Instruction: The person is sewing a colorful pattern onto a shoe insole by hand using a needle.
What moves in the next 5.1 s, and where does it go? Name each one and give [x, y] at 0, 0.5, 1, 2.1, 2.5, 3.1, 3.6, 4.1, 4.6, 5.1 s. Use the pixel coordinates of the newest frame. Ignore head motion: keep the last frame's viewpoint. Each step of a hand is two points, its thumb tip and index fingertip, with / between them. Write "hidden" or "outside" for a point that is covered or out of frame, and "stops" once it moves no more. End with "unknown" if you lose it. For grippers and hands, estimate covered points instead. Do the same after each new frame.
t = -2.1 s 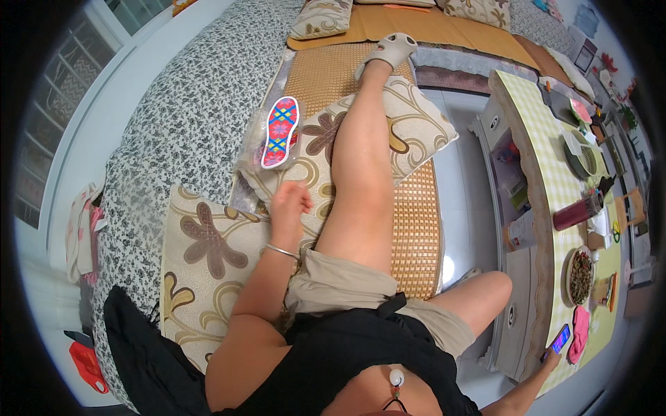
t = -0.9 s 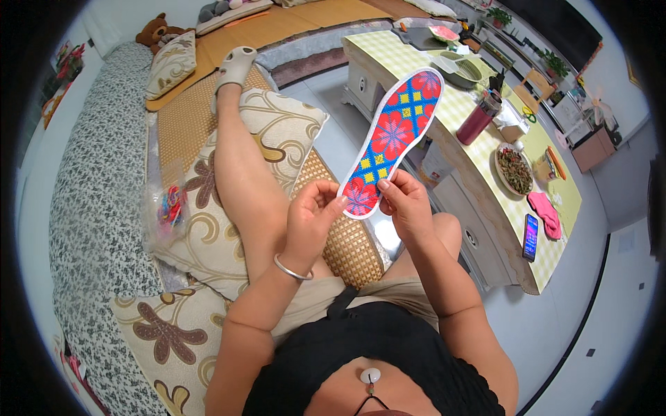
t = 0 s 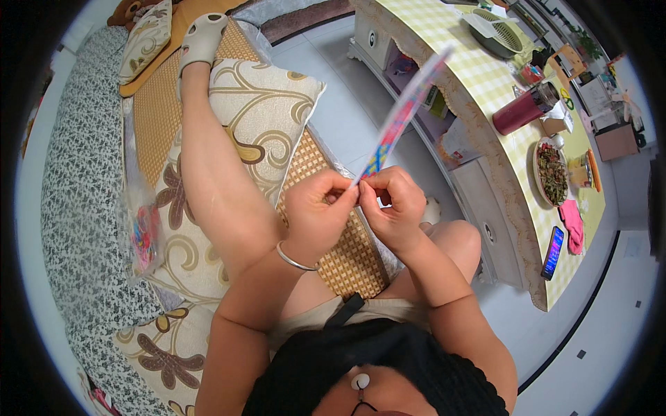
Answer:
colorful embroidered shoe insole: [393, 130] [414, 142] [417, 161] [324, 126] [316, 130] [311, 131] [317, 130] [385, 134] [381, 132] [375, 130]
left hand: [356, 188]/[351, 185] [357, 182]/[357, 175] [367, 189]/[366, 184] [334, 174]/[348, 168] [337, 167]/[352, 176] [331, 169]/[347, 177] [336, 173]/[351, 176] [352, 186]/[352, 182] [348, 186]/[348, 184] [348, 184]/[346, 183]
right hand: [364, 185]/[370, 186] [380, 169]/[372, 163] [393, 160]/[382, 158] [381, 180]/[383, 175] [377, 183]/[380, 179] [376, 183]/[378, 182] [376, 183]/[376, 179] [367, 172]/[360, 167] [366, 167]/[357, 163] [372, 184]/[373, 176]

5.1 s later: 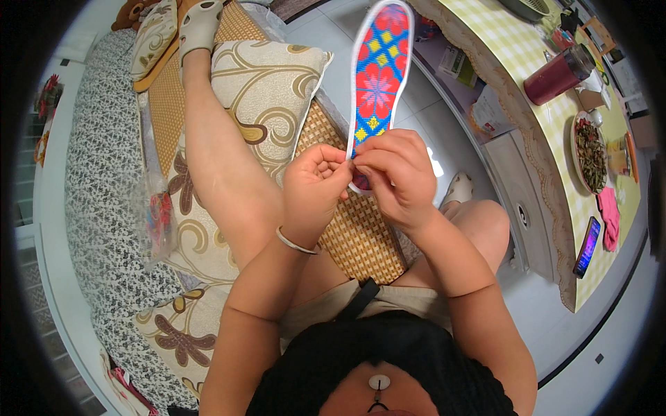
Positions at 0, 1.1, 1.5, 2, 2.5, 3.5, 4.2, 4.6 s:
colorful embroidered shoe insole: [377, 98] [368, 97] [379, 101] [387, 108] [388, 96] [393, 111] [294, 105] [291, 106]
sewing needle with red thread: hidden [368, 157] [367, 161] hidden hidden hidden [354, 153] [346, 156]
left hand: [351, 161]/[348, 161] [349, 160]/[347, 160] [357, 167]/[353, 163] [365, 169]/[359, 168] [354, 160]/[352, 155] [364, 164]/[367, 160] [324, 145]/[343, 151] [323, 144]/[343, 152]
right hand: [371, 161]/[371, 151] [379, 164]/[380, 158] [379, 169]/[379, 163] [377, 169]/[382, 168] [384, 157]/[389, 151] [415, 122]/[398, 115] [373, 154]/[370, 150] [365, 159]/[365, 158]

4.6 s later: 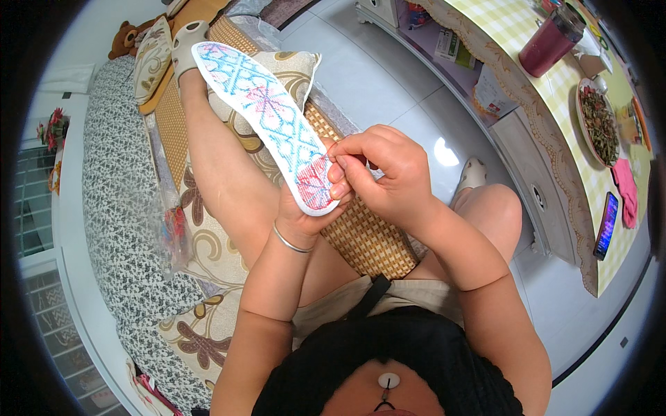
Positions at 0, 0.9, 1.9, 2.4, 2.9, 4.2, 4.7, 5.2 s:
colorful embroidered shoe insole: [271, 114] [316, 86] [325, 100] [328, 93] [329, 95] [338, 89] [356, 89] [358, 91]
sewing needle with red thread: [326, 156] hidden hidden [342, 150] [340, 152] hidden hidden hidden
left hand: [307, 147]/[327, 152] [328, 158]/[331, 150] [330, 162]/[323, 161] [331, 160]/[325, 158] [331, 161]/[325, 159] [326, 153]/[327, 146] [333, 155]/[336, 150] [334, 154]/[337, 148]
right hand: [347, 156]/[345, 156] [347, 150]/[341, 146] [430, 99]/[417, 96] [359, 154]/[358, 149] [354, 155]/[353, 151] [357, 135]/[347, 139] [357, 134]/[341, 131] [359, 135]/[343, 129]

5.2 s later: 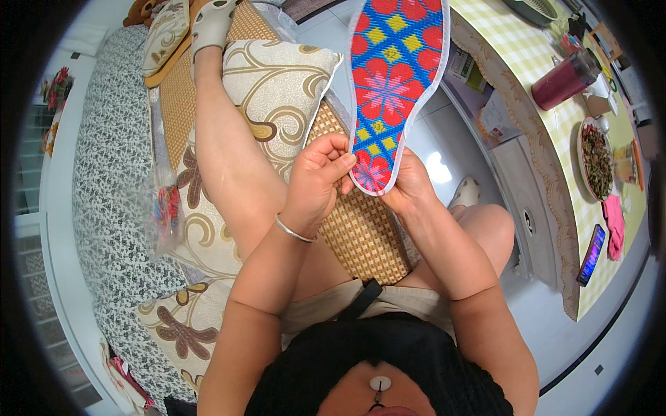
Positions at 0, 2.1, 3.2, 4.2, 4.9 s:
colorful embroidered shoe insole: [385, 97] [358, 88] [356, 102] [352, 93] [353, 84]
sewing needle with red thread: hidden hidden [383, 134] [360, 151] [364, 154]
left hand: [352, 154]/[356, 149] [347, 162]/[347, 151] [349, 160]/[342, 158] [346, 161]/[339, 158] [349, 158]/[343, 153]
right hand: [378, 140]/[363, 132] [370, 143]/[364, 137] [394, 139]/[396, 134] [374, 159]/[377, 157] [372, 157]/[377, 153]

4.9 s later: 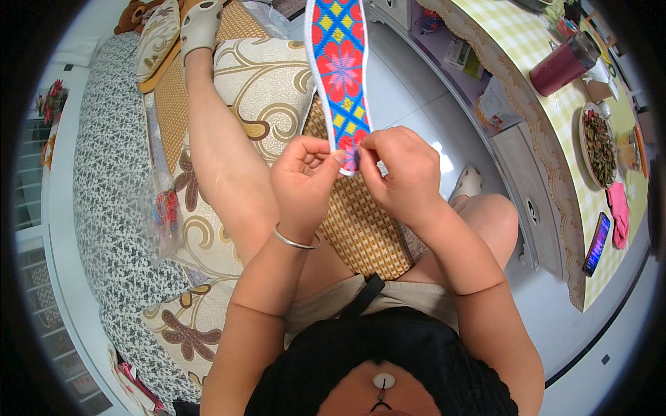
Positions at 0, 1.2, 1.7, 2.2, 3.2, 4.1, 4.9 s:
colorful embroidered shoe insole: [341, 77] [356, 98] [343, 109] [292, 99] [292, 98] [337, 85] [332, 91]
sewing needle with red thread: [356, 148] hidden hidden [373, 119] [339, 150] hidden [387, 117]
left hand: [341, 153]/[335, 149] [344, 156]/[345, 145] [346, 157]/[343, 144] [320, 151]/[337, 140] [318, 152]/[341, 144] [342, 156]/[336, 152] [336, 156]/[328, 153]
right hand: [364, 150]/[368, 146] [364, 139]/[351, 134] [377, 123]/[366, 125] [389, 124]/[385, 121] [356, 159]/[352, 146] [356, 150]/[355, 141] [391, 124]/[390, 122]

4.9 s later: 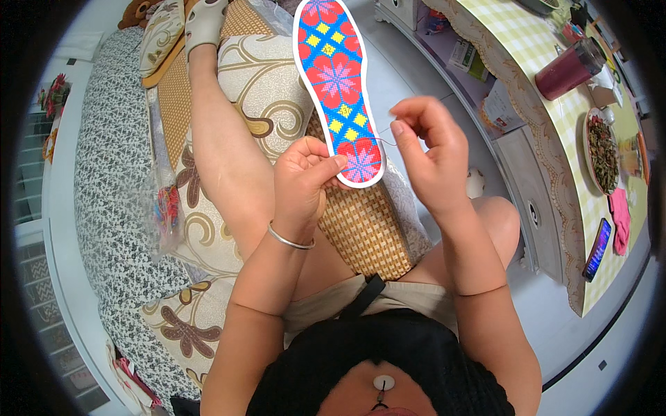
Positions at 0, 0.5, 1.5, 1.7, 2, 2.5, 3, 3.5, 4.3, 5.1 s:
colorful embroidered shoe insole: [338, 89] [332, 87] [338, 90] [334, 79] [337, 75] [358, 104] [292, 99] [278, 106] [278, 107] [338, 83]
sewing needle with red thread: [393, 118] [348, 145] [355, 146] [356, 146] [367, 137] [387, 121] [409, 105] [342, 158] [342, 158] hidden
left hand: [341, 155]/[332, 152] [337, 154]/[328, 150] [344, 163]/[335, 158] [339, 156]/[331, 152] [331, 150]/[325, 142] [343, 156]/[340, 145] [312, 144]/[341, 146] [306, 140]/[337, 149] [308, 144]/[337, 147] [339, 154]/[334, 146]
right hand: [397, 125]/[396, 123] [367, 151]/[364, 146] [360, 160]/[364, 158] [365, 153]/[371, 153] [377, 135]/[380, 127] [367, 134]/[356, 135] [419, 111]/[417, 103] [359, 160]/[354, 149] [357, 161]/[355, 153] [362, 141]/[354, 135]

